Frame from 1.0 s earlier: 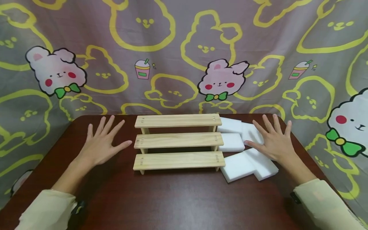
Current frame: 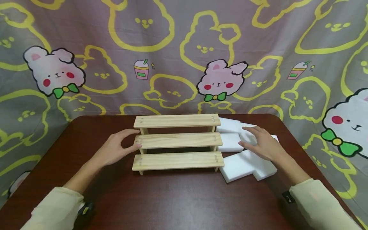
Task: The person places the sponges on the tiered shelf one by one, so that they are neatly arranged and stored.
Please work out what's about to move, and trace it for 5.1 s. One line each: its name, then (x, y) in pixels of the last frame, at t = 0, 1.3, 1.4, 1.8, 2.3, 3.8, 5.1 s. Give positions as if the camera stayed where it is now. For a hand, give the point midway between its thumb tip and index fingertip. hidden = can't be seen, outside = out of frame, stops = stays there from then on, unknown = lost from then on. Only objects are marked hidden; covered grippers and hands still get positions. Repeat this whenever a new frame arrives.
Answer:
white rectangular sponge: (231, 142) (230, 142) (230, 142) (231, 141) (232, 139) (234, 114) (210, 118)
right hand: (242, 136) (234, 142) (234, 142) (235, 143) (240, 140) (244, 120) (220, 121)

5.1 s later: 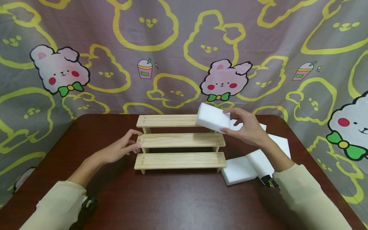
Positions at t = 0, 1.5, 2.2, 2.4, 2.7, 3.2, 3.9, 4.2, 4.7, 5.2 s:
white rectangular sponge: (213, 118) (195, 117) (188, 118) (186, 117) (182, 115) (176, 115) (172, 114) (169, 114) (164, 114) (163, 117)
right hand: (223, 122) (204, 120) (197, 120) (195, 119) (191, 118) (185, 118) (180, 116) (177, 116) (172, 116) (172, 118)

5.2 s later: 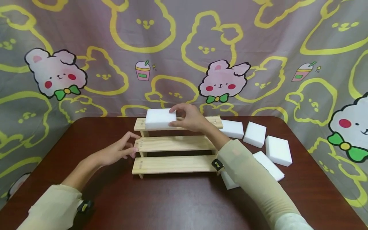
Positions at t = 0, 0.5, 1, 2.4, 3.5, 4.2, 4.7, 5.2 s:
right hand: (169, 119) (169, 120) (172, 117) (234, 124) (235, 125) (235, 127) (235, 128) (233, 132)

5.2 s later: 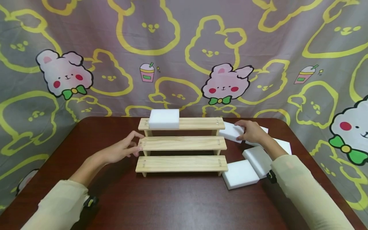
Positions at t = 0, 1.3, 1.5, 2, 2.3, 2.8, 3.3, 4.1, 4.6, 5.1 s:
white rectangular sponge: (231, 132) (238, 124) (239, 122) (239, 120) (240, 118) (239, 115) (233, 114) (219, 115) (213, 115) (206, 117)
right hand: (235, 133) (243, 126) (244, 124) (245, 123) (246, 121) (246, 117) (240, 116) (226, 117) (220, 116) (212, 118)

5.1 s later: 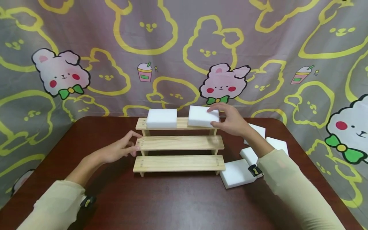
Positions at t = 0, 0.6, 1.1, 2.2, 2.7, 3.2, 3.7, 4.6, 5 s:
white rectangular sponge: (258, 132) (258, 132) (258, 132) (258, 132) (258, 132) (258, 132) (258, 132) (251, 136) (250, 135)
right hand: (210, 117) (204, 118) (203, 119) (204, 119) (205, 117) (222, 116) (235, 122) (251, 127) (249, 131)

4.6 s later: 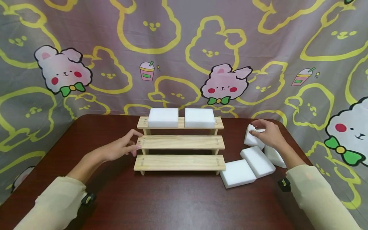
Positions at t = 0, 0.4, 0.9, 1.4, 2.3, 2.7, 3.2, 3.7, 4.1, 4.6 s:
white rectangular sponge: (254, 137) (252, 136) (248, 135) (241, 134) (238, 135) (240, 131) (242, 128) (242, 126) (243, 127) (246, 128)
right hand: (251, 128) (250, 132) (248, 132) (241, 136) (240, 136) (243, 133) (246, 130) (248, 129) (249, 130) (252, 131)

